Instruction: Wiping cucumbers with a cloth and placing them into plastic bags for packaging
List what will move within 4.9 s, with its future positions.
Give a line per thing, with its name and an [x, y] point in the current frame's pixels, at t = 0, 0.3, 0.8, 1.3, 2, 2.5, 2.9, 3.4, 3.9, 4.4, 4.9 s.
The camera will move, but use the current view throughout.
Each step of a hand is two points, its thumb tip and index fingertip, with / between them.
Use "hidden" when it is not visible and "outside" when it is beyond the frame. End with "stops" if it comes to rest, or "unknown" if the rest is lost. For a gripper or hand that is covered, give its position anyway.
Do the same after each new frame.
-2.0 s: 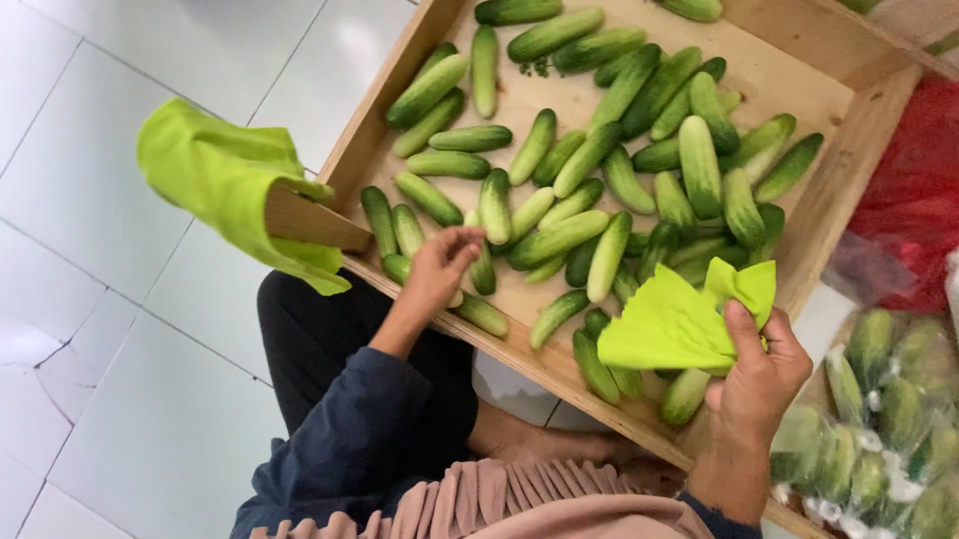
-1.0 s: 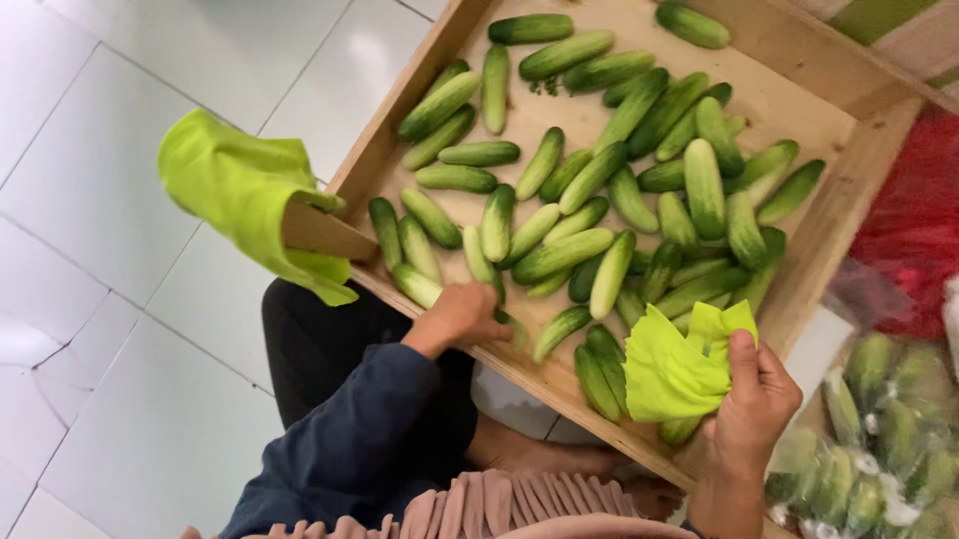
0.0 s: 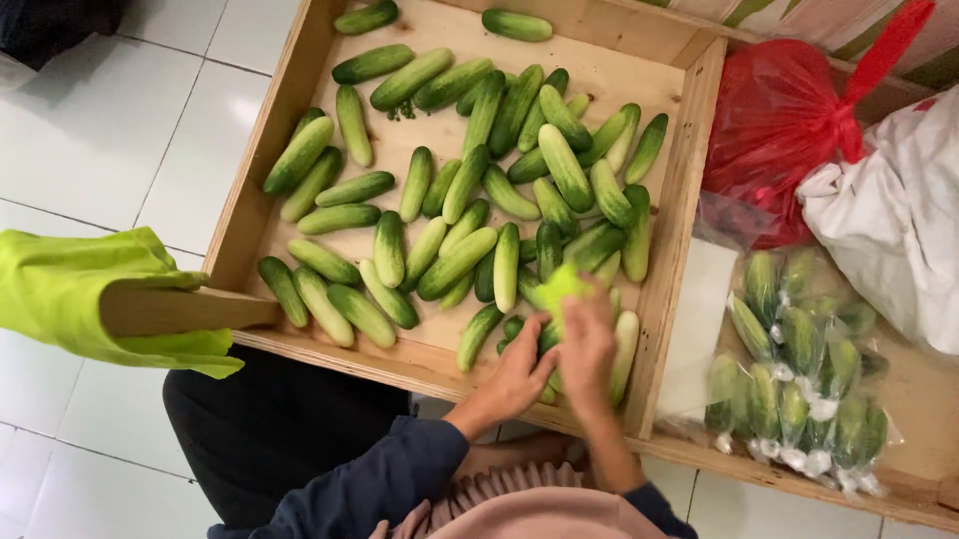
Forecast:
lime green wiping cloth: [560, 292] [560, 288] [572, 331] [533, 278] [476, 329] [493, 330] [500, 324] [499, 315] [498, 311] [531, 285] [509, 283]
pale and dark green cucumber: [548, 338] [552, 337] [512, 329] [526, 355] [489, 347] hidden hidden hidden hidden [520, 348] [515, 337]
left hand: [557, 349]/[553, 313] [560, 354]/[565, 306] [484, 278]/[519, 300] [527, 312]/[544, 324] [460, 282]/[510, 275] [505, 291]/[535, 290] [500, 305]/[521, 303] [483, 294]/[506, 284] [468, 293]/[508, 289] [531, 308]/[526, 283] [493, 300]/[517, 291]
right hand: [564, 295]/[560, 291] [566, 289]/[559, 301] [590, 299]/[571, 316] [536, 294]/[535, 292] [475, 355]/[476, 340] [487, 352]/[495, 324] [504, 336]/[502, 334] [505, 331]/[502, 302] [495, 337]/[491, 313] [537, 304]/[524, 298] [522, 290]/[520, 254]

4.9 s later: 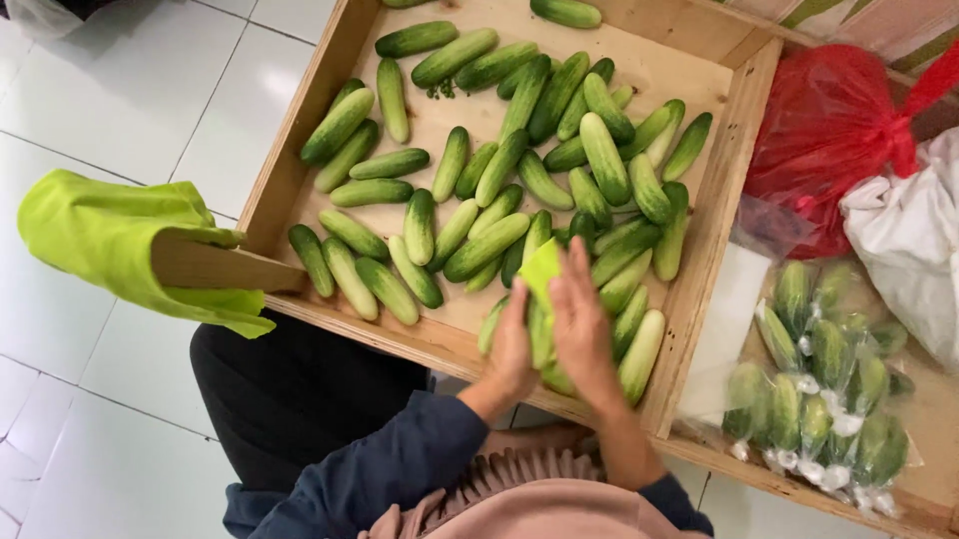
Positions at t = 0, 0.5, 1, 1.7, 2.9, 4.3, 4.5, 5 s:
lime green wiping cloth: [541, 274] [544, 275] [558, 309] [598, 304] [542, 278] [586, 332] [545, 305] [584, 352]
left hand: [519, 292]/[543, 284] [519, 290]/[550, 289] [530, 307]/[533, 271] [540, 297]/[540, 262] [542, 303]/[554, 303] [517, 299]/[525, 262] [524, 323]/[531, 279] [523, 325]/[543, 281]
right hand: [554, 281]/[554, 246] [553, 285]/[554, 257] [558, 288]/[545, 286] [645, 304]/[592, 283] [546, 291]/[537, 277] [629, 275]/[593, 270] [536, 307]/[541, 307] [618, 286]/[579, 311]

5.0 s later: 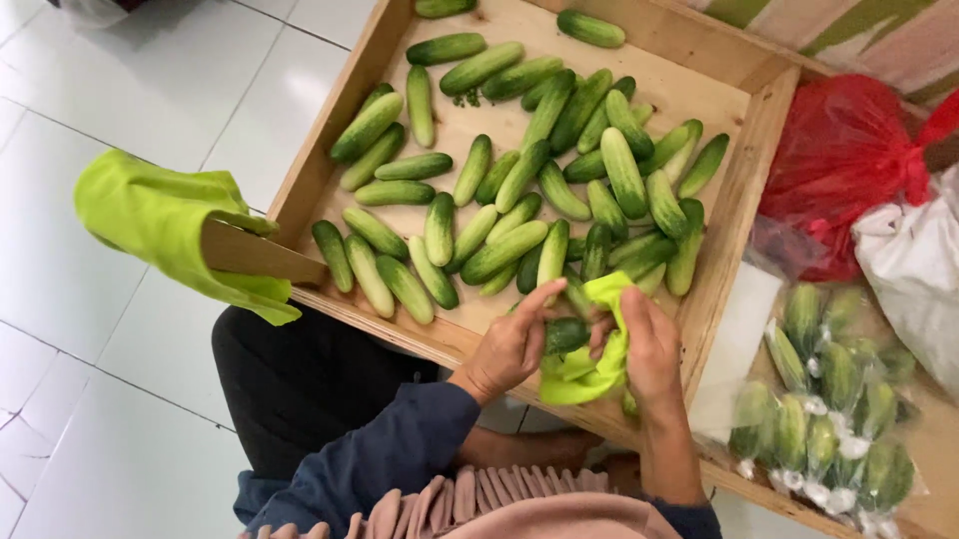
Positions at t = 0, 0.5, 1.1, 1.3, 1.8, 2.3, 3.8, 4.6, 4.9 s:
lime green wiping cloth: [596, 352] [563, 319] [543, 313] [550, 362] [539, 368] [507, 306] [560, 362] [584, 395] [581, 375]
pale and dark green cucumber: [560, 335] [545, 370] [538, 356] [545, 351] [527, 323] hidden [540, 365] [570, 380] [559, 368]
left hand: [537, 324]/[558, 281] [556, 341]/[581, 339] [539, 315]/[543, 261] [532, 325]/[540, 265] [480, 289]/[543, 302] [521, 301]/[550, 314] [531, 307]/[552, 368] [565, 356]/[584, 364] [556, 337]/[543, 360]
right hand: [632, 288]/[592, 312] [576, 312]/[580, 351] [546, 308]/[533, 313] [559, 303]/[553, 333] [565, 305]/[550, 326] [512, 327]/[502, 296] [568, 320]/[554, 324] [624, 320]/[589, 317] [589, 357]/[582, 343]

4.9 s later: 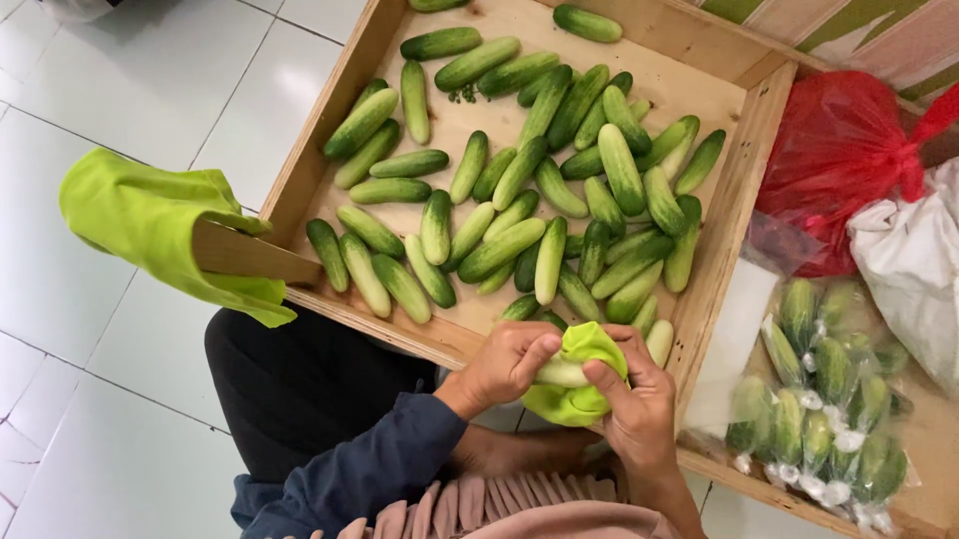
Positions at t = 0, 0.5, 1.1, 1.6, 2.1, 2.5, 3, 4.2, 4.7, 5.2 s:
lime green wiping cloth: [581, 377] [580, 356] [606, 360] [525, 321] [512, 318] [511, 320] [579, 337] [548, 338] [514, 305] [516, 311]
pale and dark green cucumber: [559, 370] [557, 353] [567, 351] [547, 316] [516, 338] [523, 301] [527, 326] [524, 325] [531, 332] [538, 340]
left hand: [557, 339]/[543, 362] [556, 317]/[549, 349] [556, 324]/[553, 344] [499, 281]/[569, 296] [485, 271]/[555, 289] [488, 278]/[530, 287] [533, 294]/[554, 280] [519, 301]/[525, 280] [494, 286]/[529, 272] [499, 265]/[558, 279]
right hand: [590, 360]/[583, 345] [592, 347]/[592, 324] [640, 325]/[621, 324] [519, 342]/[513, 322] [511, 329]/[504, 311] [486, 345]/[484, 324] [595, 342]/[602, 289] [558, 314]/[552, 279] [511, 328]/[504, 304] [503, 329]/[517, 296]

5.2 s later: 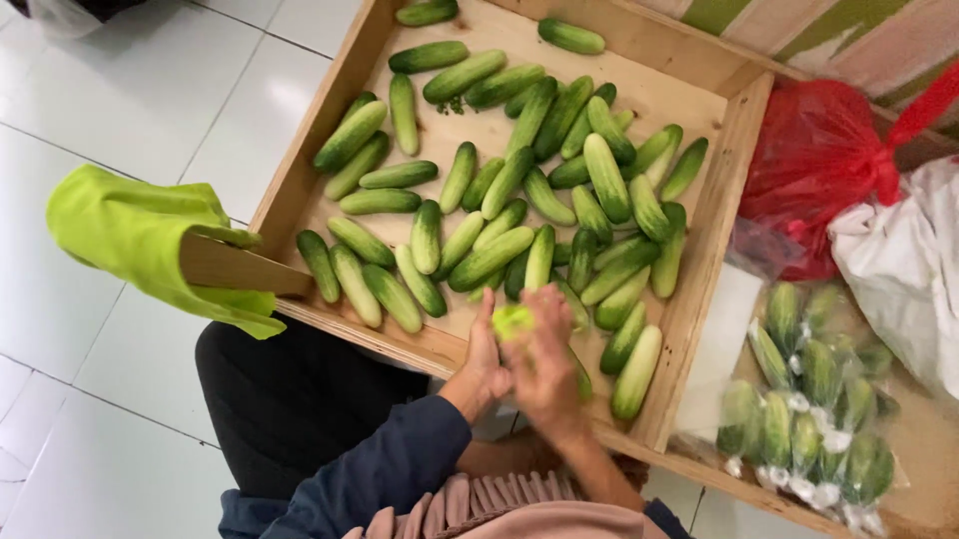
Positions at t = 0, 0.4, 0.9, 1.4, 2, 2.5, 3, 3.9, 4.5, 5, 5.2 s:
lime green wiping cloth: [512, 320] [561, 310] [558, 316] [576, 336] [557, 290] [535, 303] [529, 327] [528, 293] [525, 305] [563, 346] [531, 314]
pale and dark green cucumber: [534, 349] [541, 355] [538, 358] [541, 340] [540, 346] [524, 344] [527, 311] [531, 352] [530, 342] [529, 332] [521, 350]
left hand: [495, 275]/[554, 287] [502, 299]/[567, 318] [512, 302]/[563, 313] [496, 288]/[553, 287] [536, 307]/[559, 304] [494, 292]/[547, 298] [513, 297]/[535, 311] [528, 305]/[537, 321] [529, 314]/[541, 325] [518, 299]/[543, 319] [514, 292]/[542, 311]
right hand: [500, 339]/[513, 306] [569, 310]/[564, 322] [560, 322]/[552, 336] [611, 300]/[596, 281] [559, 301]/[555, 285] [537, 308]/[529, 305] [518, 359]/[521, 325] [538, 304]/[531, 291] [522, 325]/[517, 295] [589, 314]/[568, 313] [523, 330]/[514, 305]

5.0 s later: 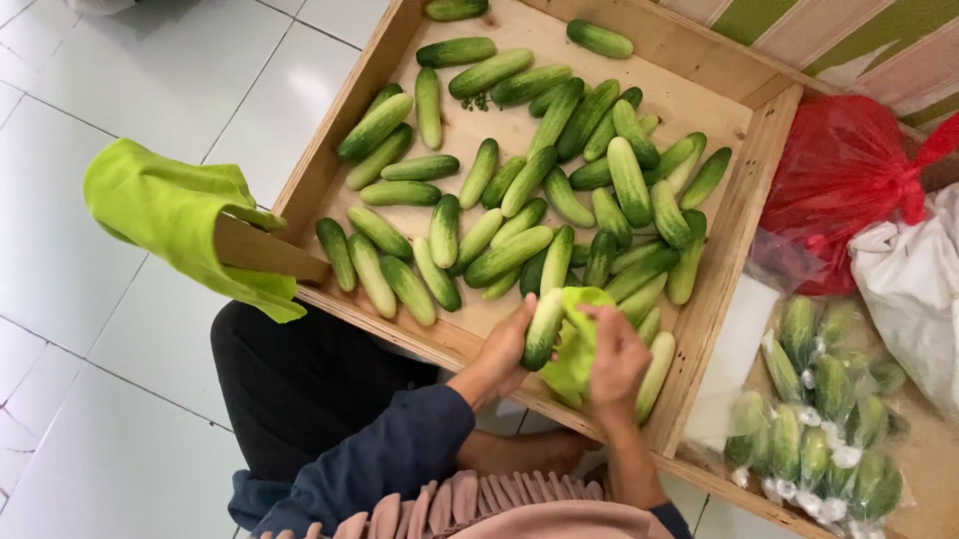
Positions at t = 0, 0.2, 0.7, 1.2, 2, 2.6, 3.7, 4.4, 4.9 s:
lime green wiping cloth: [577, 344] [548, 310] [556, 297] [591, 335] [580, 320] [544, 306] [653, 369] [655, 356] [639, 388]
pale and dark green cucumber: [542, 329] [533, 346] [536, 345] [536, 328] [538, 312] hidden [620, 395] [605, 357] [596, 334]
left hand: [532, 296]/[556, 317] [530, 289]/[555, 309] [541, 288]/[565, 306] [522, 287]/[566, 314] [535, 277]/[562, 284] [535, 288]/[558, 298] [634, 332]/[657, 351] [626, 321]/[642, 342] [597, 303]/[582, 298]
right hand: [605, 314]/[583, 312] [539, 326]/[531, 301] [545, 311]/[548, 277] [604, 302]/[633, 270] [565, 321]/[574, 304] [531, 326]/[532, 289] [646, 350]/[639, 329] [648, 361]/[662, 328] [651, 388]/[657, 362]

